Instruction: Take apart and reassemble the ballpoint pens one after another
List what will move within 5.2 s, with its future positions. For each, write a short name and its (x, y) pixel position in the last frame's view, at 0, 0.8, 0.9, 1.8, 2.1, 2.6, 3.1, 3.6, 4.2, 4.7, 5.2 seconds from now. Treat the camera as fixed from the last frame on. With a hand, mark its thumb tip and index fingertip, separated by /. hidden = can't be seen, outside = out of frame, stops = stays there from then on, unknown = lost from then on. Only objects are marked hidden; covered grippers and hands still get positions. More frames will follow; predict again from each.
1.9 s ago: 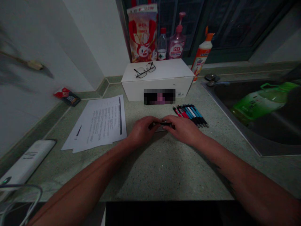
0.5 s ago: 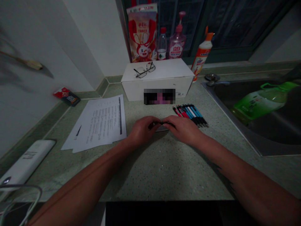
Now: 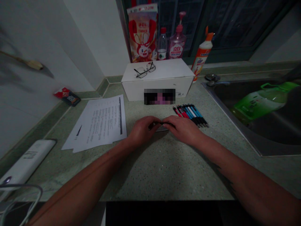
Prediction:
black pen grip section: (157, 123) (157, 123) (157, 123) (157, 123) (157, 123) (157, 123) (162, 127) (166, 140) stops
left hand: (159, 125)/(161, 124) (159, 125)/(161, 124) (159, 125)/(161, 124) (159, 125)/(161, 124) (160, 125)/(161, 124) (159, 126)/(161, 124) (159, 129)/(162, 127) (162, 131)/(166, 127) (158, 129)/(161, 129) (156, 127)/(158, 128) (152, 124)/(154, 126)
right hand: (164, 125)/(161, 124) (164, 125)/(162, 124) (164, 125)/(162, 124) (164, 126)/(162, 123) (165, 125)/(162, 125) (164, 126)/(163, 124) (167, 121)/(165, 122) (167, 126)/(167, 126) (166, 131)/(167, 130) (169, 128)/(168, 130) (170, 126)/(170, 127)

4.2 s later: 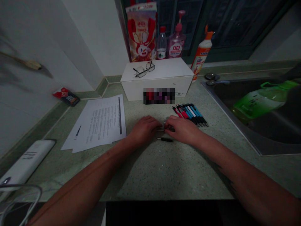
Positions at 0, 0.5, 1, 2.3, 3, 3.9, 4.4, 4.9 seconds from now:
left hand: (157, 128)/(161, 129) (156, 126)/(157, 128) (152, 123)/(154, 125) (156, 129)/(159, 130) (161, 128)/(161, 126) (155, 122)/(158, 121) (157, 123)/(159, 122) (159, 125)/(160, 121)
right hand: (166, 130)/(166, 130) (168, 128)/(168, 129) (169, 125)/(170, 127) (166, 125)/(165, 126) (159, 127)/(163, 125) (166, 123)/(165, 123) (163, 123)/(162, 123) (164, 123)/(160, 122)

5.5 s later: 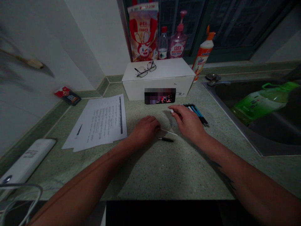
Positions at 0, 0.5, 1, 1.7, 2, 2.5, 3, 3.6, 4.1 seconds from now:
white pen barrel: (172, 112) (170, 113) (163, 118) (168, 115) (169, 114) (168, 116) (167, 121) stops
black pen grip section: (166, 139) (166, 139) (166, 139) (163, 129) (152, 114) (154, 117) (157, 121) stops
thin ink refill: (168, 132) (159, 115) (158, 118) (160, 115) (161, 114) (160, 116) hidden hidden hidden
left hand: (157, 127)/(158, 130) (148, 116)/(150, 120) (153, 118)/(155, 118) (162, 129)/(163, 129) (151, 116)/(155, 113) (153, 118)/(158, 116) (159, 122)/(162, 122) stops
right hand: (174, 113)/(167, 110) (174, 114)/(166, 111) (170, 121)/(159, 119) (173, 117)/(165, 115) (175, 116)/(166, 115) (174, 118)/(165, 116) (167, 121)/(162, 121) (166, 122)/(161, 122) (164, 122)/(162, 123)

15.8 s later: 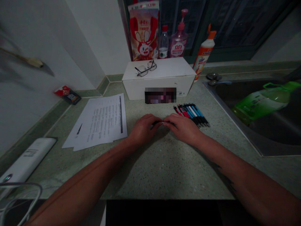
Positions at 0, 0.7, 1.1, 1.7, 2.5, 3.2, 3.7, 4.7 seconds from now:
white pen barrel: (166, 122) (167, 117) (166, 118) (168, 115) (167, 117) (165, 118) (165, 121) (163, 118)
black pen grip section: (157, 122) (158, 116) (156, 118) (158, 123) (157, 124) (155, 125) (154, 123) (153, 122)
bunch of colored ballpoint pens: (192, 114) (192, 114) (192, 114) (192, 114) (192, 114) (192, 114) (186, 111) (182, 116)
left hand: (161, 123)/(162, 123) (153, 118)/(155, 115) (155, 119)/(158, 118) (161, 125)/(162, 123) (160, 126)/(161, 124) (159, 125)/(161, 122) (158, 124)/(160, 122) (156, 123)/(159, 119)
right hand: (164, 123)/(162, 124) (167, 118)/(166, 119) (166, 118)/(165, 118) (171, 110)/(172, 99) (171, 113)/(168, 103) (171, 113)/(170, 103) (179, 114)/(187, 105) (176, 118)/(183, 112)

